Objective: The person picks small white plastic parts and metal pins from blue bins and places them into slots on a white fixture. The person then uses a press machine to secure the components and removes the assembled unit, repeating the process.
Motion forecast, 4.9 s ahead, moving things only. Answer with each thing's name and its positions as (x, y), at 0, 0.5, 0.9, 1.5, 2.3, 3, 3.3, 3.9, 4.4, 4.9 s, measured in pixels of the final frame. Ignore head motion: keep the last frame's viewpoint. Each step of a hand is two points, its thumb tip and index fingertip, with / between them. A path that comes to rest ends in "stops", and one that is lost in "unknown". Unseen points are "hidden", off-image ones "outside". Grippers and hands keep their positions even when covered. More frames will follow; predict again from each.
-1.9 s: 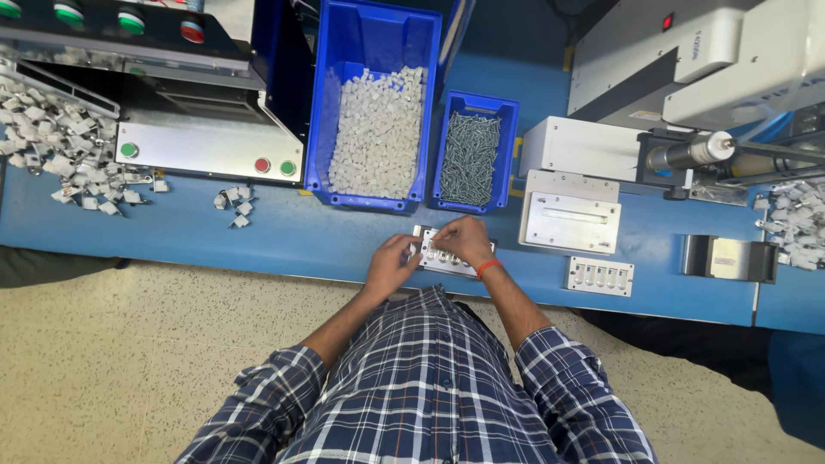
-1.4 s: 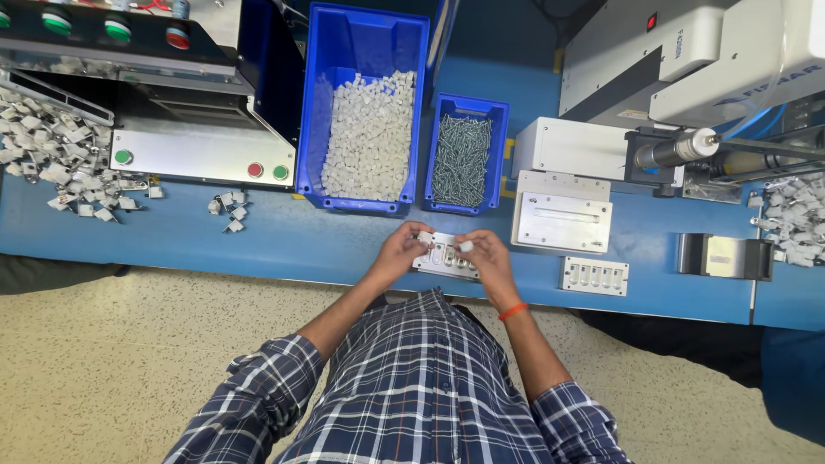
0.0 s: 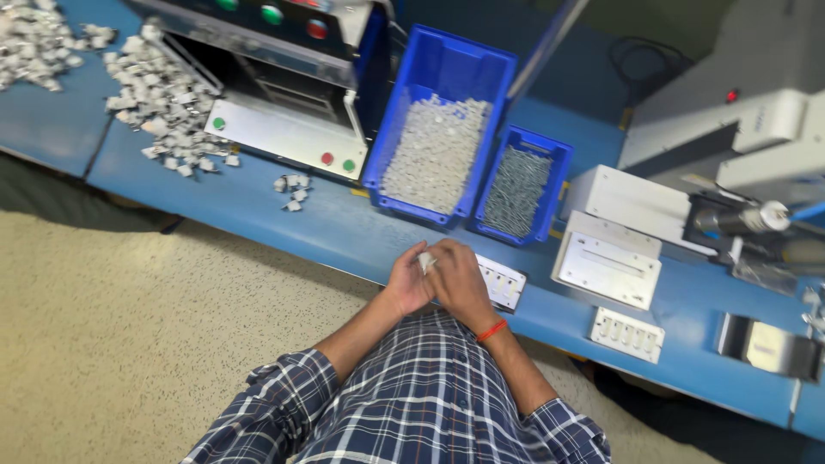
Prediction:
white slotted fixture: (491, 280) (491, 280) (471, 265) (472, 266) (669, 351) (729, 382) stops
white slotted fixture: (627, 335) (627, 335) (627, 335) (627, 335) (627, 335) (627, 335) (603, 326) (667, 353) (658, 354) (658, 354)
handful of assembled white parts: (427, 263) (394, 253) (214, 189) hidden hidden hidden hidden hidden hidden hidden
left hand: (423, 242)/(446, 247) (382, 237)/(399, 238) (191, 176)/(199, 170) (88, 133)/(84, 121) (354, 298)/(325, 281) (378, 309)/(377, 303) (378, 299)/(377, 293) (393, 301)/(392, 296) (433, 296)/(426, 295) (488, 196)/(493, 175)
right hand: (429, 270)/(431, 250) (402, 265)/(404, 234) (439, 275)/(441, 258) (454, 277)/(456, 245) (661, 358)/(658, 328) (603, 338)/(625, 308) (587, 336)/(594, 302) (669, 364)/(670, 333) (566, 337)/(571, 329) (536, 322)/(533, 312)

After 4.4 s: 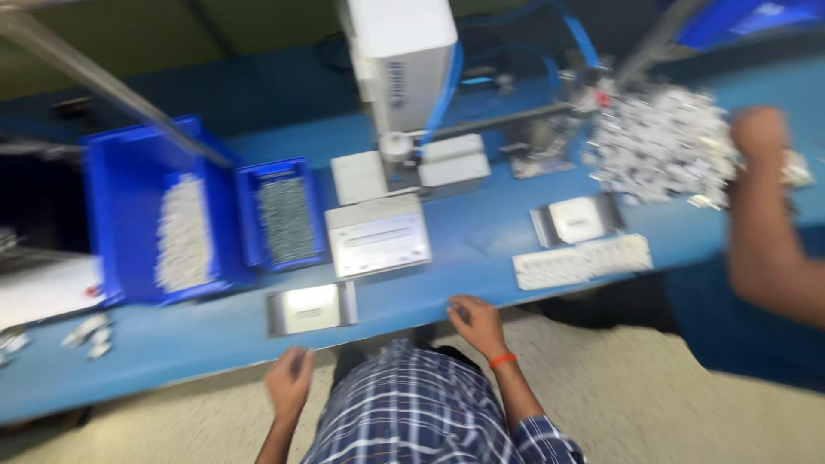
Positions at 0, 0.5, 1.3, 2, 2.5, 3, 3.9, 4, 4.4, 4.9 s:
left hand: (309, 352)/(305, 354) (310, 233)/(301, 214) (287, 211)/(288, 209) (288, 218)/(290, 219) (312, 223)/(302, 220) (302, 226)/(299, 218) (286, 214)/(292, 210) (283, 215)/(290, 211) stops
right hand: (450, 310)/(451, 299) (428, 310)/(423, 302) (426, 303)/(423, 298) (425, 300)/(423, 299) (427, 301)/(424, 301) (395, 294)/(395, 295) (425, 303)/(420, 302) stops

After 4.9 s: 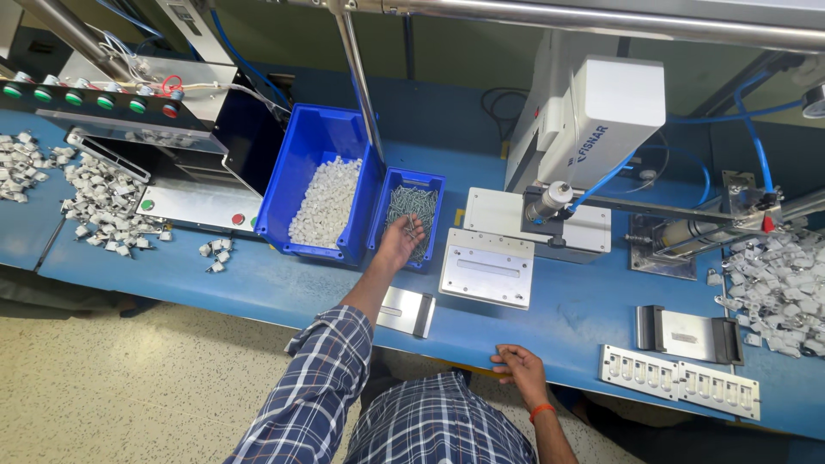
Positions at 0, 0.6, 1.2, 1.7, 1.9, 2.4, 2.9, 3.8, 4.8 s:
handful of metal pins: (409, 231) (408, 230) (409, 228) (407, 225) (405, 225) (423, 265) (379, 369) hidden hidden
left hand: (408, 216)/(414, 216) (404, 215)/(410, 215) (406, 212)/(413, 213) (409, 211)/(415, 213) (406, 217)/(409, 212) (412, 255)/(430, 244) (384, 341)/(374, 363) (380, 358)/(377, 381) (365, 352)/(351, 369)

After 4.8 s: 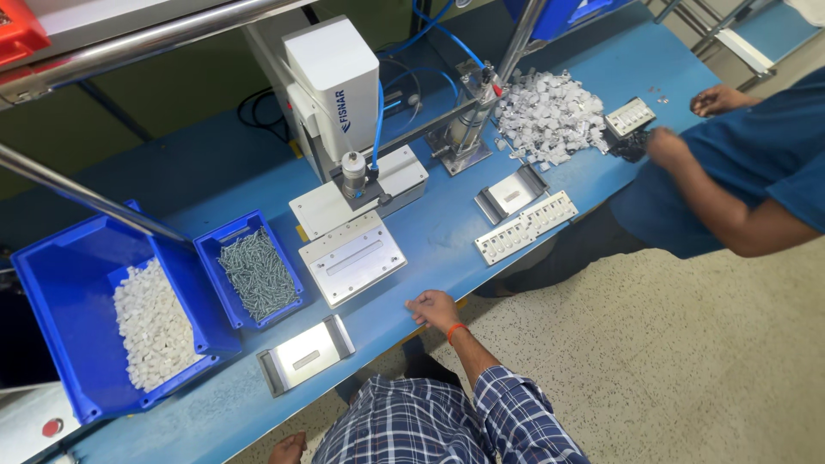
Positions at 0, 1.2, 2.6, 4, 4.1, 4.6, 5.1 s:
left hand: (313, 412)/(313, 438) (352, 381)/(359, 397) (371, 327)/(369, 315) (358, 329)/(362, 325) stops
right hand: (408, 303)/(414, 309) (422, 284)/(420, 298) stops

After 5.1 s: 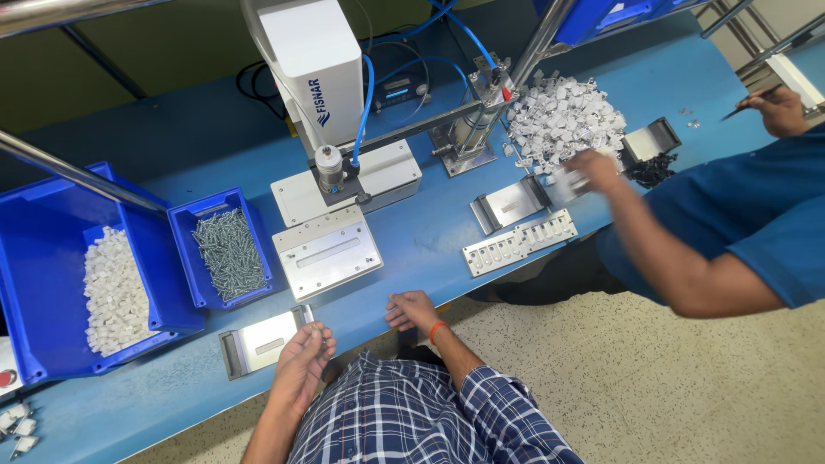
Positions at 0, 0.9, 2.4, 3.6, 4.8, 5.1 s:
white slotted fixture with parts: (574, 183) (513, 196) (320, 255) (333, 249) stops
handful of metal pins: (317, 344) (325, 345) (291, 348) (331, 349) (331, 330) (329, 327)
left hand: (316, 331)/(323, 327) (323, 333)/(329, 329) (293, 336)/(301, 331) (330, 338)/(335, 331) (339, 324)/(346, 322) (336, 321)/(344, 319)
right hand: (392, 295)/(390, 307) (493, 206)/(477, 176) (334, 285)/(313, 230) (386, 240)/(385, 241) (341, 320)/(338, 315) (340, 321)/(339, 315)

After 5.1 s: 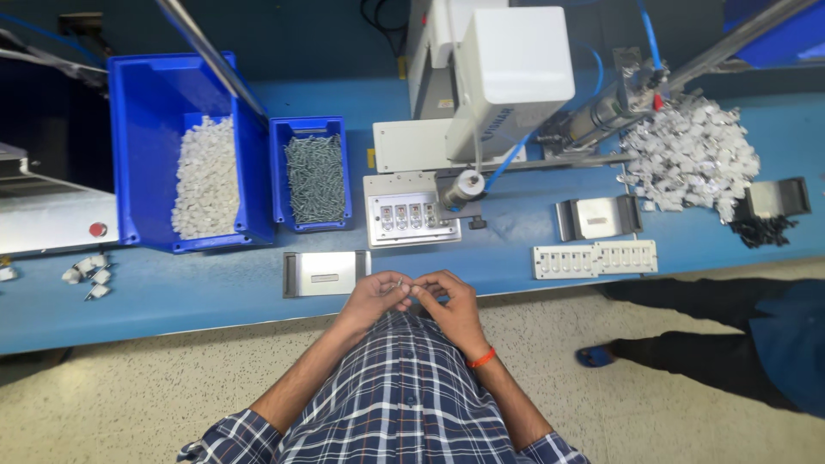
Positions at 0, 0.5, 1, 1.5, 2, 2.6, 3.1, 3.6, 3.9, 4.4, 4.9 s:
handful of metal pins: (398, 289) (391, 289) (389, 294) (405, 303) (431, 306) (423, 299) (415, 296) (420, 288) (423, 285) (428, 280) (454, 267)
single metal pin: hidden hidden hidden (423, 305) (509, 249) (511, 235) (492, 197) (480, 202) (479, 201) hidden hidden
left hand: (407, 286)/(414, 285) (402, 288)/(409, 287) (401, 298)/(410, 297) (418, 300)/(426, 300) (429, 292)/(440, 287) (425, 286)/(430, 286) (418, 281)/(425, 283) (427, 276)/(432, 269) unknown
right hand: (416, 290)/(415, 284) (413, 293)/(414, 286) (411, 303)/(412, 295) (431, 308)/(429, 302) (514, 251)/(513, 244) (516, 240)/(516, 232) (496, 201)/(497, 196) (481, 203)/(483, 200) (483, 201)/(485, 198) (496, 206)/(495, 202) (478, 271)/(476, 258)

